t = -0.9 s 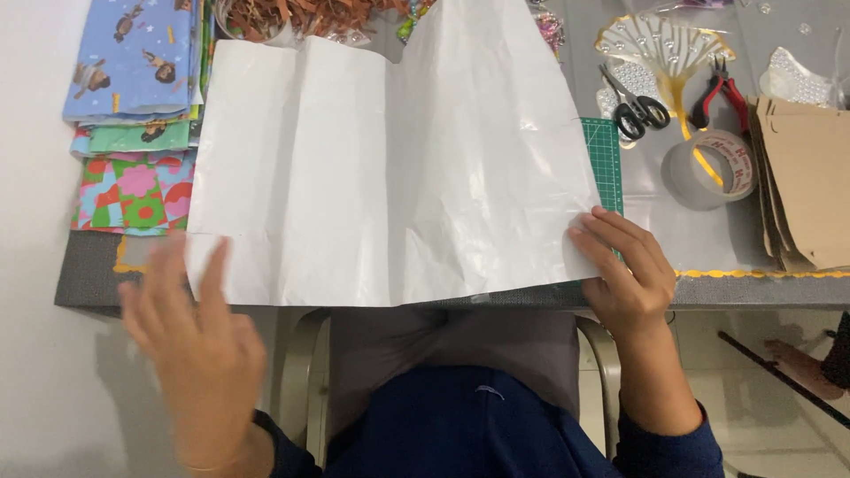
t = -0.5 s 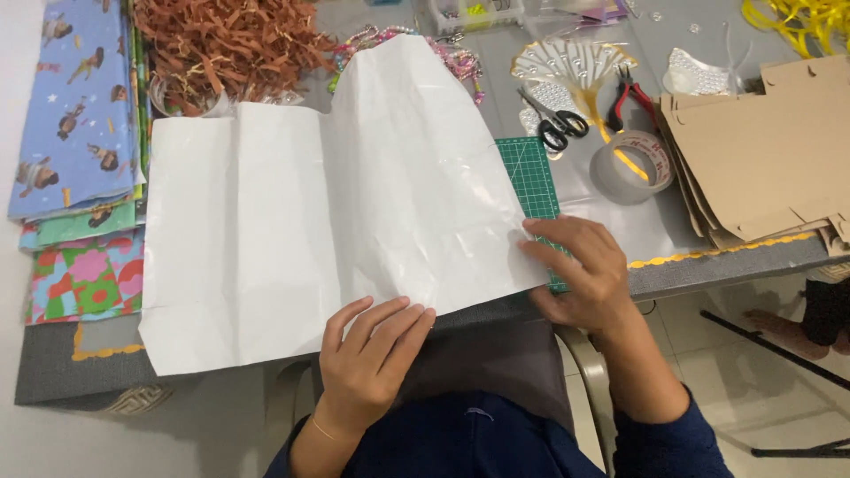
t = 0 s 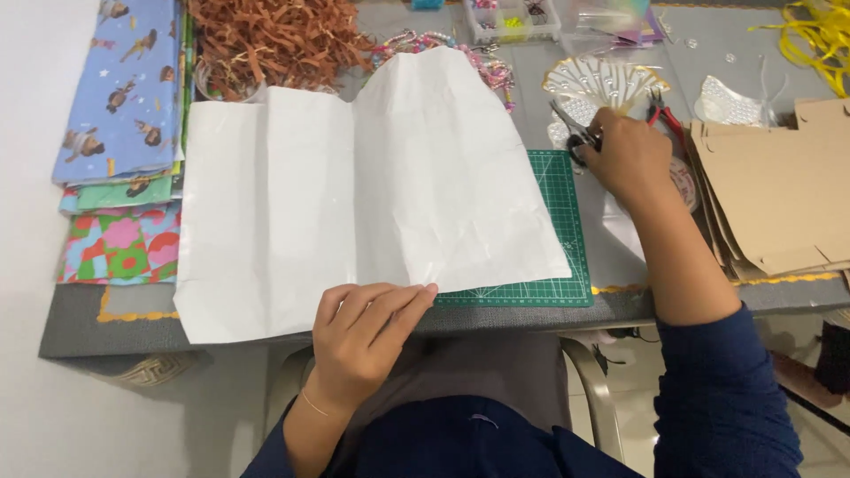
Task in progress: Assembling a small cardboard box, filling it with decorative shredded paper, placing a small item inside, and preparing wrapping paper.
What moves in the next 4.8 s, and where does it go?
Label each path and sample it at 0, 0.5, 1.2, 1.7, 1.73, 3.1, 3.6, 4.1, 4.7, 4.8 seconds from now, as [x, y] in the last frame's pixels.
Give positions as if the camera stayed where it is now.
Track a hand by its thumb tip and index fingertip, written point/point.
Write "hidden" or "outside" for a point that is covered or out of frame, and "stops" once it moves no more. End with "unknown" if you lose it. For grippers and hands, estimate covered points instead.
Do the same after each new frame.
white wrapping paper sheet: [361, 202] [356, 190] [343, 190] [340, 191] [339, 191] [342, 194] [340, 203] [344, 198] [356, 205] [356, 205]
black-handled scissors: [579, 133] [524, 291] [481, 261] [459, 261] [459, 261] [448, 259] [462, 258] [473, 264] [529, 237] [541, 231]
small piece of clear tape: hidden hidden hidden hidden hidden [405, 266] [394, 268] [418, 278] [149, 311] [94, 329]
left hand: [415, 284]/[433, 289] [415, 284]/[427, 279] [360, 271]/[383, 261] [348, 278]/[383, 262] [350, 278]/[384, 262] [373, 274]/[398, 259] [376, 273]/[395, 254] [412, 285]/[414, 270] [146, 317]/[114, 311] [91, 334]/[75, 332]
right hand: [585, 148]/[600, 133] [560, 303]/[536, 255] [527, 273]/[480, 225] [505, 270]/[456, 232] [506, 272]/[455, 232] [493, 270]/[449, 237] [499, 269]/[461, 240] [505, 277]/[472, 249] [559, 256]/[534, 220] [569, 252]/[547, 217]

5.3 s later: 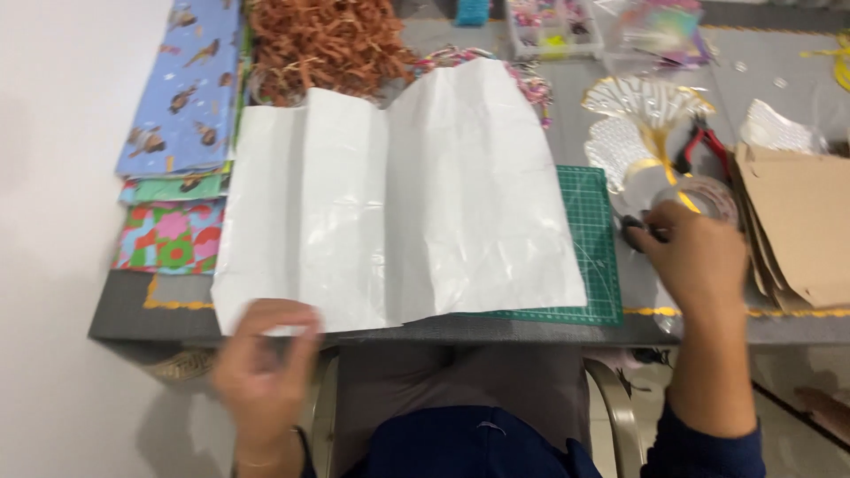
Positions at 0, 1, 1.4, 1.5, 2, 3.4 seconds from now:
small piece of clear tape: [316, 323] [539, 328] [532, 320] [533, 320] [533, 325] [682, 314]
left hand: [308, 320]/[307, 321] [527, 330]/[519, 287] [515, 323]/[514, 289] [514, 323]/[515, 291] [520, 330]/[524, 296] [456, 305]/[473, 299]
right hand: [631, 232]/[648, 227] [555, 330]/[546, 330] [544, 326]/[547, 326] [546, 326]/[551, 326] [539, 321]/[559, 332] [679, 320]/[679, 315]

